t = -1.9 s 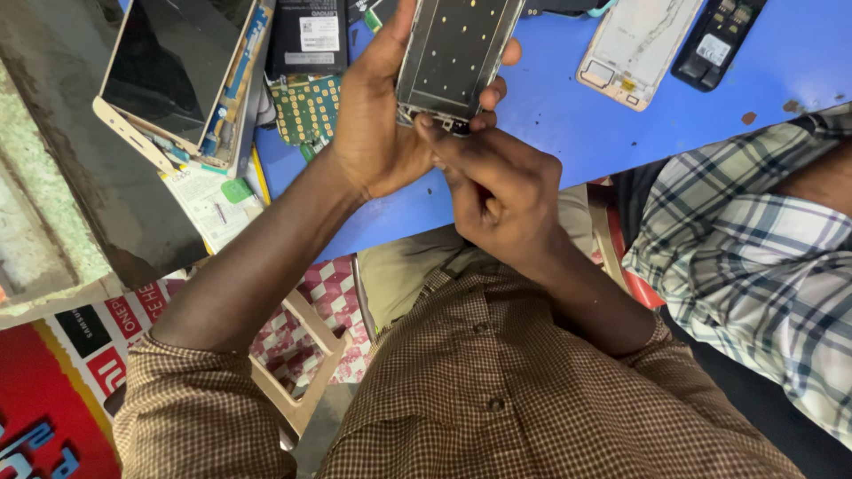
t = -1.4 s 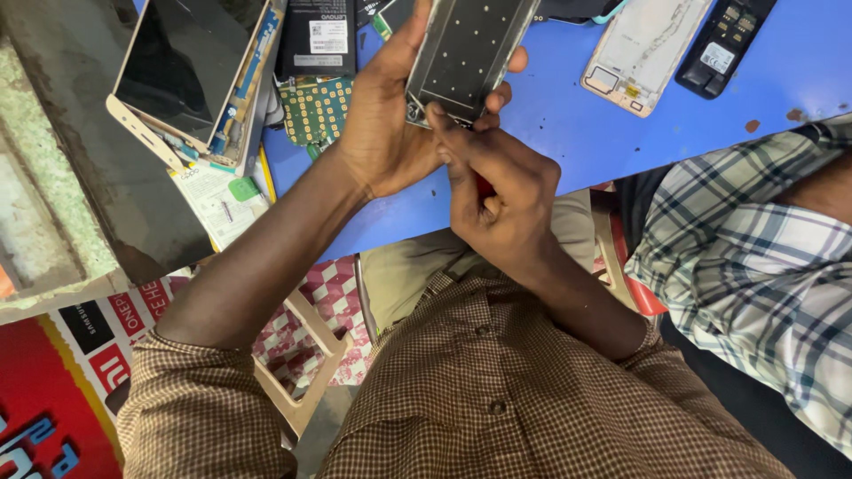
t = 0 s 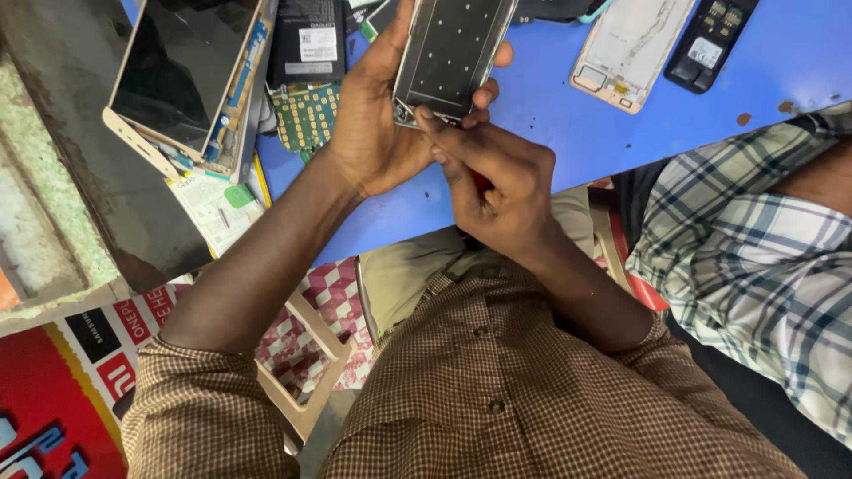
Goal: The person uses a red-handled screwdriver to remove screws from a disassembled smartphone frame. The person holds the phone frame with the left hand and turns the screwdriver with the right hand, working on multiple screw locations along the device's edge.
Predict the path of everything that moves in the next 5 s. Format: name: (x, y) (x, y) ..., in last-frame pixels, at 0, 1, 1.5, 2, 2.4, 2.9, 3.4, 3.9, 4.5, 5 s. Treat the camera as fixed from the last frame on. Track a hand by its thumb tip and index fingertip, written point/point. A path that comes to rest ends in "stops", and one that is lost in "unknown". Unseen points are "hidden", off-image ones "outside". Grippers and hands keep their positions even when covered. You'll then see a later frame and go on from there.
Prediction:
disassembled smartphone frame: (454, 47) (462, 44) (461, 41) (457, 39) (450, 36) (459, 29) (450, 83) (419, 41) (445, 67) (457, 68)
red-handled screwdriver: (479, 181) (475, 173) (474, 181) (472, 163) (469, 172) (475, 154) (557, 30) (501, 89) (643, 59) (592, 86)
left hand: (390, 7)/(472, 24) (401, 8)/(479, 30) (396, 5)/(472, 20) outside/(470, 20) outside/(464, 20) outside/(468, 11) outside/(470, 51) outside outside/(485, 34) outside/(493, 62)
right hand: (444, 139)/(424, 106) (441, 132)/(430, 101) (439, 141)/(421, 107) (437, 123)/(429, 88) (437, 130)/(423, 94) (440, 117)/(434, 81) (530, 44)/outside (476, 103)/(485, 63) (603, 36)/(594, 36) (547, 48)/(533, 39)

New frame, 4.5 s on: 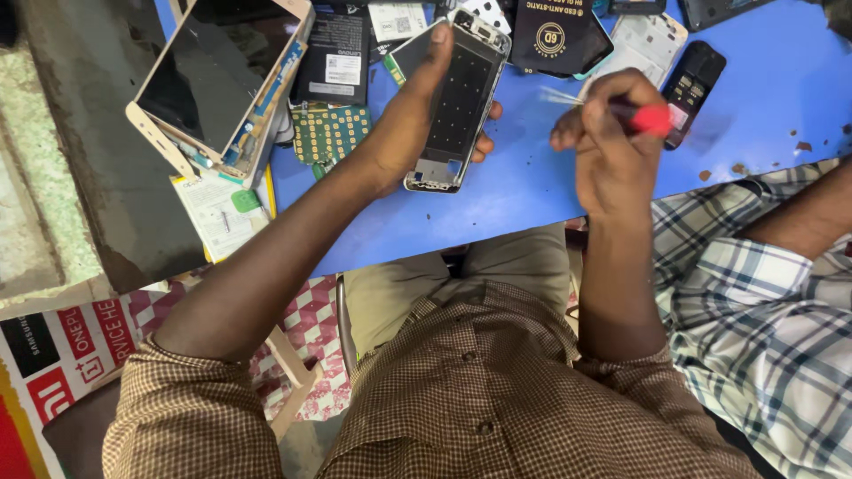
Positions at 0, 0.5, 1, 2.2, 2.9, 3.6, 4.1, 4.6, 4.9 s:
red-handled screwdriver: (626, 114) (582, 132) (571, 128) (570, 129) (563, 128) (567, 119) (570, 130) (579, 127) (581, 120)
left hand: (436, 21)/(492, 79) (456, 25)/(497, 103) (459, 28)/(494, 105) (457, 26)/(493, 107) (453, 26)/(493, 106) (451, 24)/(492, 108) (448, 22)/(493, 104) (455, 25)/(495, 108) (456, 25)/(493, 104)
right hand: (594, 92)/(585, 92) (545, 97)/(533, 88) (535, 93)/(527, 84) (533, 92)/(525, 89) (530, 90)/(523, 84) (531, 81)/(526, 80) (524, 106)/(513, 116) (543, 91)/(523, 107) (546, 83)/(527, 104)

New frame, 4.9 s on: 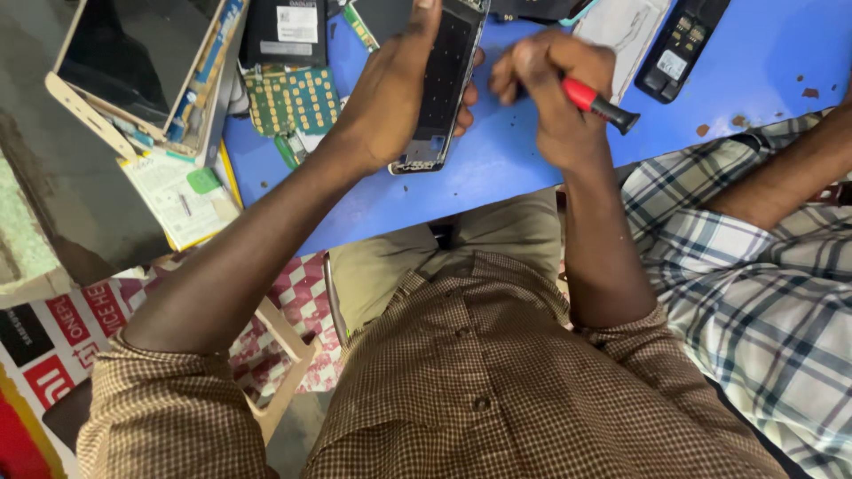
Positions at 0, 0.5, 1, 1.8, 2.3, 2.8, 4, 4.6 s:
red-handled screwdriver: (566, 87) (564, 95) (567, 96) (546, 89) (559, 91) (552, 101) (565, 90) (558, 93)
left hand: outside/(469, 74) outside/(471, 66) outside/(464, 78) outside/(471, 72) (446, 2)/(467, 66) (447, 3)/(466, 73) (441, 7)/(467, 86) (444, 11)/(471, 80)
right hand: (525, 47)/(506, 72) (527, 49)/(501, 69) (519, 51)/(503, 51) (502, 59)/(491, 45) (515, 46)/(496, 37) (505, 52)/(487, 62) (520, 39)/(498, 48) (512, 45)/(493, 66)

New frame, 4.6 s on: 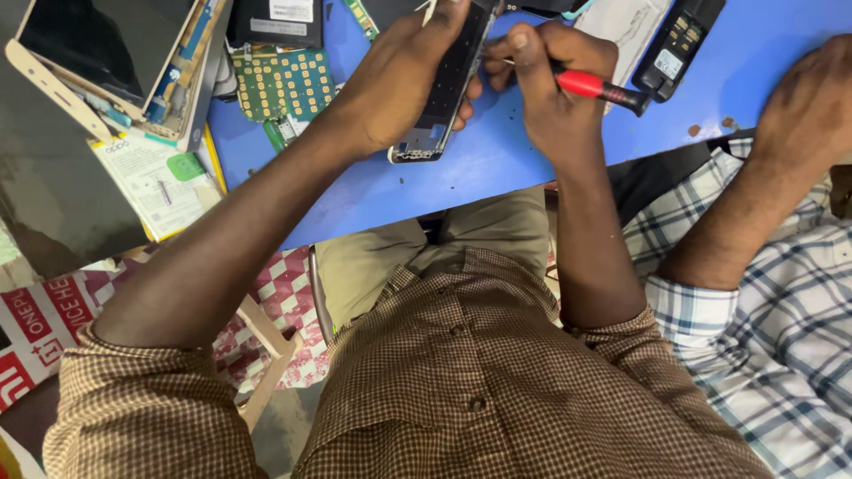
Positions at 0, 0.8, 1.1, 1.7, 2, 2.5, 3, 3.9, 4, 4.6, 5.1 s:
disassembled smartphone frame: (453, 67) (445, 63) (445, 69) (446, 70) (442, 71) (440, 70) (444, 68) (466, 75) (468, 74) (458, 68) (456, 67)
red-handled screwdriver: (567, 80) (578, 88) (560, 107) (562, 106) (564, 100) (551, 96) (566, 78) (566, 72) (555, 78) (530, 87) (585, 94)
left hand: outside/(477, 63) (462, 51)/(485, 44) outside/(480, 53) outside/(481, 52) outside/(482, 51) outside/(475, 49) outside/(469, 63) outside/(478, 78) outside/(483, 76) outside/(491, 46) outside/(498, 26)
right hand: (523, 27)/(501, 49) (532, 42)/(536, 29) (505, 79)/(503, 72) (511, 76)/(505, 74) (516, 64)/(508, 65) (502, 56)/(504, 53) (524, 40)/(524, 20) (515, 24)/(545, 3) (518, 18)/(545, 11) (513, 33)/(524, 28) (547, 20)/(549, 37)

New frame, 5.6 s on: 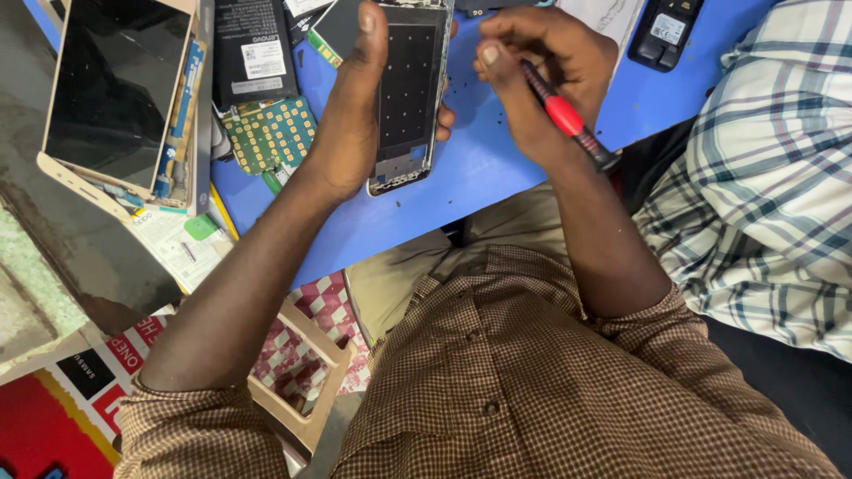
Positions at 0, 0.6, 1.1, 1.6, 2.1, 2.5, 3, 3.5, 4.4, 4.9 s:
red-handled screwdriver: (551, 101) (539, 91) (517, 91) (534, 86) (539, 81) (540, 81) (534, 72) (523, 84) (536, 81) (541, 79)
left hand: (358, 15)/(449, 41) (372, 14)/(446, 71) (374, 9)/(439, 82) (382, 11)/(442, 90) (383, 15)/(437, 77) (383, 18)/(432, 84) (394, 14)/(431, 74) (398, 30)/(427, 71) (397, 39)/(423, 80) (395, 20)/(421, 82)
right hand: (486, 41)/(494, 29) (485, 47)/(489, 24) (472, 46)/(476, 30) (479, 46)/(473, 40) (488, 42)/(480, 50) (482, 43)/(478, 54) (479, 28)/(473, 35) (461, 44)/(460, 48) (478, 50)/(471, 57) (478, 49)/(469, 61)

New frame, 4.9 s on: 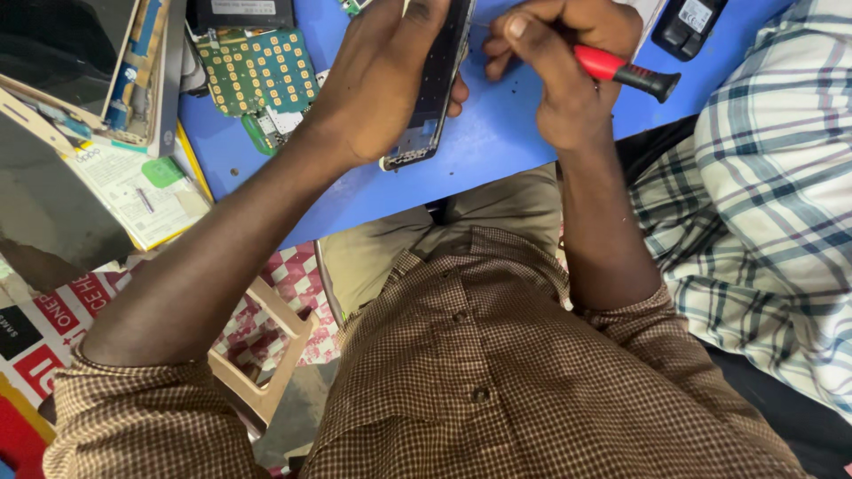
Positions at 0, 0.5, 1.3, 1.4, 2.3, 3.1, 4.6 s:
left hand: outside/(449, 46) outside/(447, 55) outside/(458, 35) outside/(457, 37) outside/(454, 41) outside/(451, 47) outside/(451, 22)
right hand: (521, 14)/(506, 28) (512, 30)/(503, 40) (527, 14)/(514, 27) (528, 17)/(516, 29) (528, 14)/(513, 28) (506, 26)/(500, 39) (520, 34)/(512, 43)

